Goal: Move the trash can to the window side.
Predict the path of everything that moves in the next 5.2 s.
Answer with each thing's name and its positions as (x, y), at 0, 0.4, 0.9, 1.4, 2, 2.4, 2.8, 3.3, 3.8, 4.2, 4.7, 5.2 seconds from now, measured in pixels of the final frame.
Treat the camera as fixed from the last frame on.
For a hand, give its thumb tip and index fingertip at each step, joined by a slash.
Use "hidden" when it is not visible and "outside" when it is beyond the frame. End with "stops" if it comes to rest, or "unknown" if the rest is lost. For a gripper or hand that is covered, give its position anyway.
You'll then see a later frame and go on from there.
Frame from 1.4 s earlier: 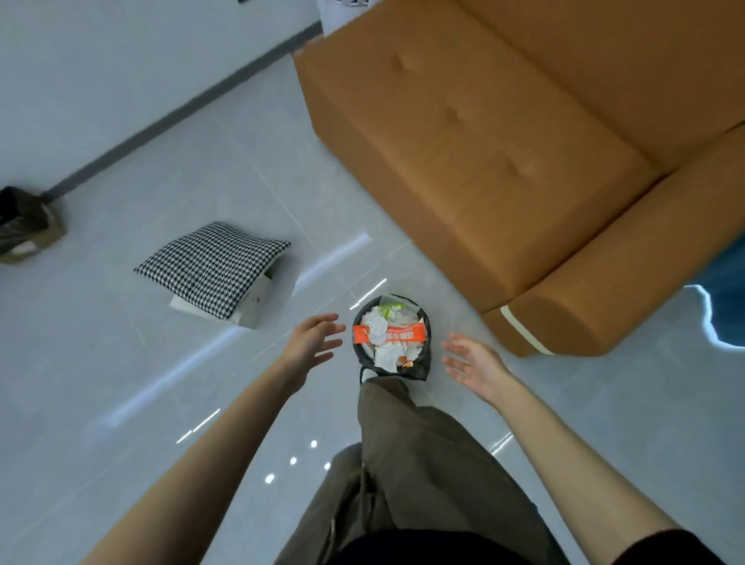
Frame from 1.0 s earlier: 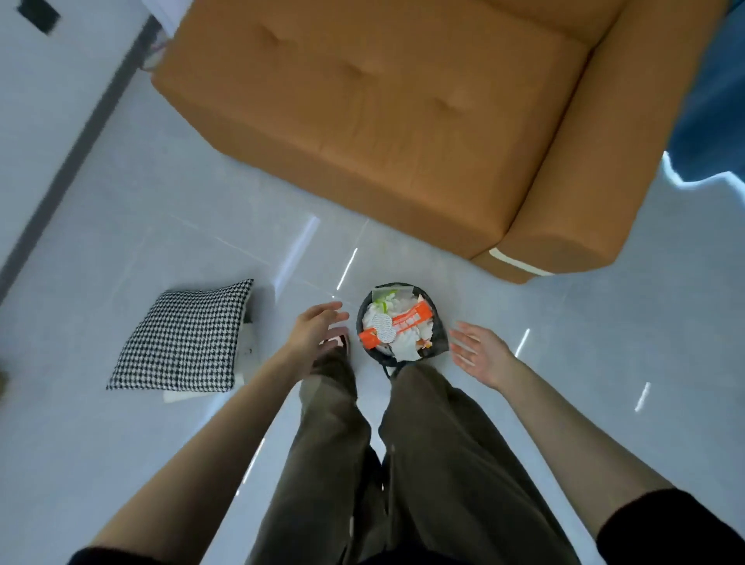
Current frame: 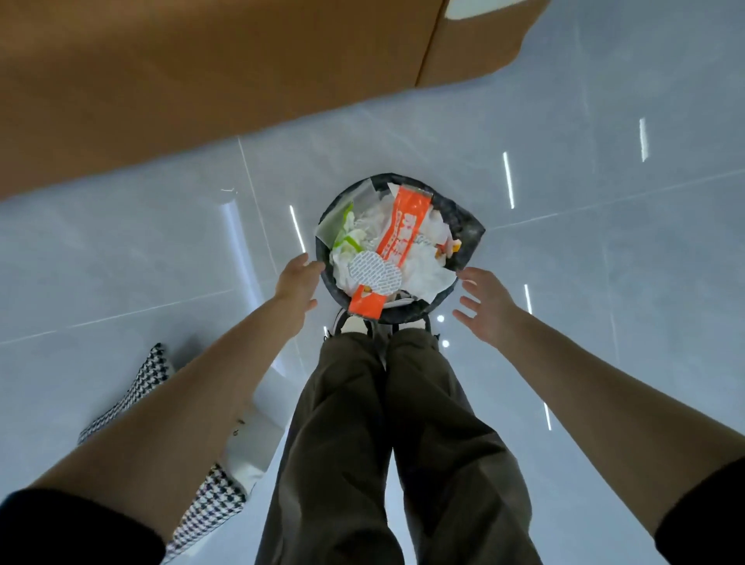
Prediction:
black trash can with paper and orange wrapper: (393, 248) (397, 244) (387, 258) (460, 284) outside hidden hidden hidden hidden hidden hidden outside
left hand: (322, 264)/(309, 255) (325, 238)/(333, 243) (297, 243)/(308, 250) (240, 221)/(260, 248) unknown
right hand: (453, 276)/(455, 277) (445, 266)/(453, 257) (453, 275)/(452, 271) (694, 375)/(674, 359) unknown

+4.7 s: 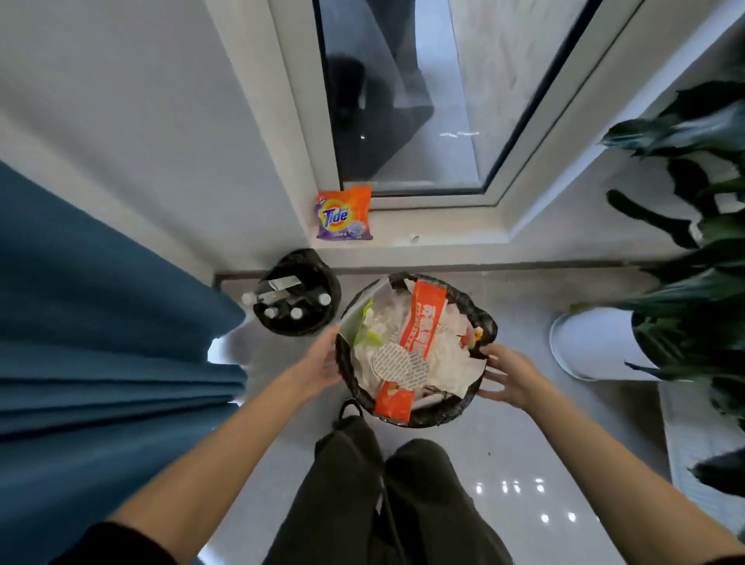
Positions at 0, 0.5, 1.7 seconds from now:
black trash can with paper and orange wrapper: (412, 350) (399, 290) (385, 284)
left hand: (345, 331)/(355, 343) (348, 279)/(356, 287) (357, 285)/(364, 288)
right hand: (478, 354)/(477, 353) (443, 287)/(442, 287) (415, 289)/(413, 285)

